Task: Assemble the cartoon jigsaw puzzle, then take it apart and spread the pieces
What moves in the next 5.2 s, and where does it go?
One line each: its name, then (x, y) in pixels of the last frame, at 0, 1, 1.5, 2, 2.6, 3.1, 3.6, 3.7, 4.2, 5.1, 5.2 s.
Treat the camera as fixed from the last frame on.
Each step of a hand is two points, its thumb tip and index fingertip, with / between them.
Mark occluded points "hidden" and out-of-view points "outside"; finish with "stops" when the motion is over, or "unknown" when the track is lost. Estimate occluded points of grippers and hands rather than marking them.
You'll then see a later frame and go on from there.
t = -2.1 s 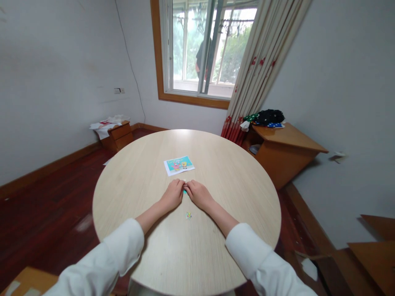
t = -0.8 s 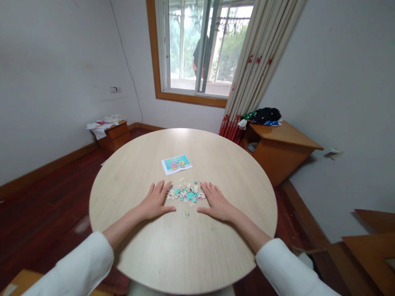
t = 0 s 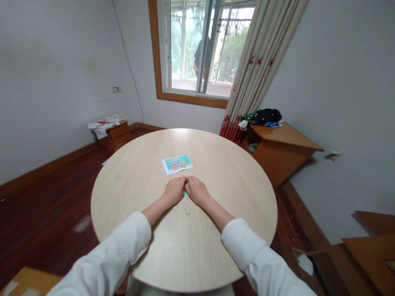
left hand: (183, 184)/(185, 183) (175, 188)/(177, 190) (185, 205)/(180, 183) (186, 184)/(186, 183) (186, 172)/(188, 174) (176, 186)/(179, 184) (186, 196)/(181, 179) (187, 190)/(185, 179) (187, 177)/(188, 178) (185, 176)/(184, 182) (183, 180)/(182, 185)
right hand: (186, 184)/(186, 183) (200, 189)/(198, 188) (188, 203)/(194, 182) (189, 182)/(189, 179) (189, 173)/(188, 173) (201, 191)/(198, 182) (189, 199)/(195, 178) (188, 193)/(192, 178) (188, 179)/(189, 179) (189, 173)/(190, 181) (191, 178)/(190, 182)

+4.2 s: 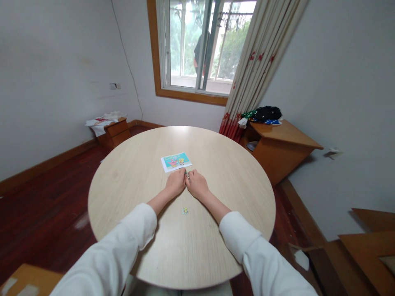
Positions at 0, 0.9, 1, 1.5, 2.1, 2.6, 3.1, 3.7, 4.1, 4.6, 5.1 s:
pile of jigsaw puzzle pieces: (187, 178) (186, 183) (185, 186) (183, 187) (186, 182) (183, 188) (185, 183) (185, 187) (186, 190) (189, 190) (189, 189)
left hand: (186, 175)/(186, 176) (183, 174)/(182, 180) (181, 178)/(181, 183) (168, 212)/(161, 186) (186, 187)/(182, 172) (182, 206)/(176, 178) (186, 197)/(180, 174) (188, 201)/(177, 179) (182, 192)/(175, 175) (181, 176)/(182, 171) (183, 170)/(185, 171)
right hand: (187, 177)/(188, 176) (188, 170)/(189, 178) (189, 176)/(188, 179) (197, 200)/(202, 180) (186, 192)/(190, 173) unknown

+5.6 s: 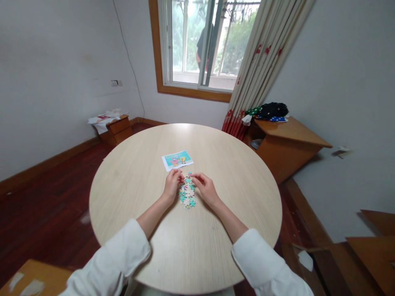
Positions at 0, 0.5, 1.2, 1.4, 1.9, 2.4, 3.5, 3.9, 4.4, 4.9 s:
pile of jigsaw puzzle pieces: (188, 191) (184, 190) (185, 184) (187, 185) (190, 187) (190, 189) (186, 188) (188, 185) (187, 179) (187, 178)
left hand: (182, 172)/(181, 174) (172, 175)/(171, 171) (169, 178)/(169, 173) (171, 178)/(171, 174) (172, 179)/(172, 175) (171, 180)/(172, 175) (175, 192)/(171, 175) (188, 194)/(183, 177) (183, 180)/(185, 179) (180, 177)/(184, 176)
right hand: (193, 179)/(190, 176) (176, 207)/(178, 181) (182, 183)/(182, 182) (184, 181)/(182, 179) (186, 176)/(181, 175) (183, 171)/(181, 174) (195, 205)/(198, 181) (190, 192)/(193, 177) (188, 181)/(186, 175) (191, 177)/(189, 179)

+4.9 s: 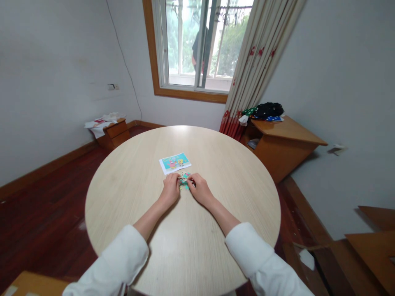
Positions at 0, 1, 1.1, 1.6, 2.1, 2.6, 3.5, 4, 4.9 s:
pile of jigsaw puzzle pieces: (185, 181) (184, 187) (184, 186) (183, 181) (182, 180) (186, 183) (184, 187) (184, 187) (185, 193)
left hand: (178, 180)/(182, 179) (177, 204)/(169, 179) (181, 200)/(172, 177) (182, 186)/(184, 175) (181, 180)/(184, 174) (181, 174)/(185, 174) (186, 198)/(176, 179) (179, 170)/(179, 165) (178, 204)/(174, 175)
right hand: (188, 180)/(186, 182) (191, 201)/(198, 181) (188, 198)/(194, 178) (184, 186)/(180, 176) (183, 180)/(179, 176) (188, 174)/(183, 174) (191, 182)/(195, 171) (181, 174)/(178, 168) (189, 213)/(194, 180)

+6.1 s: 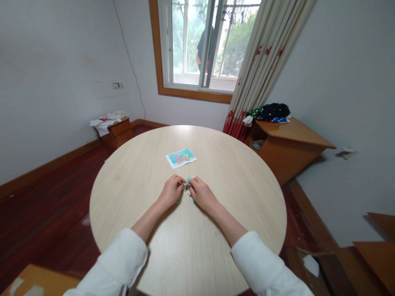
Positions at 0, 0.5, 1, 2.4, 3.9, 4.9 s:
left hand: (182, 185)/(186, 185) (178, 181)/(184, 179) (180, 178)/(183, 174) (182, 182)/(181, 179) (167, 178)/(170, 178) (178, 190)/(180, 183)
right hand: (191, 187)/(186, 187) (196, 185)/(187, 177) (198, 180)/(192, 172) (197, 180)/(197, 173) (183, 209)/(182, 184) (196, 186)/(191, 187)

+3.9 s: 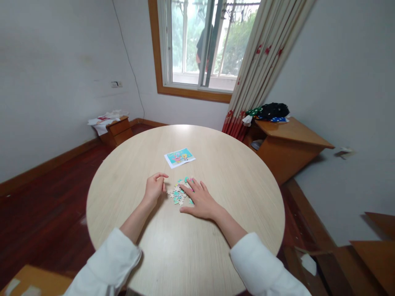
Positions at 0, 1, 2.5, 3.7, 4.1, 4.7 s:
left hand: (165, 178)/(168, 177) (176, 190)/(178, 183) (171, 175)/(171, 175) (175, 178)/(174, 174) (173, 178)/(173, 174) (173, 175)/(173, 174)
right hand: (181, 209)/(180, 184) (194, 186)/(189, 187) (197, 179)/(195, 177) (199, 179)/(194, 173) (197, 178)/(196, 172) (197, 177)/(197, 172)

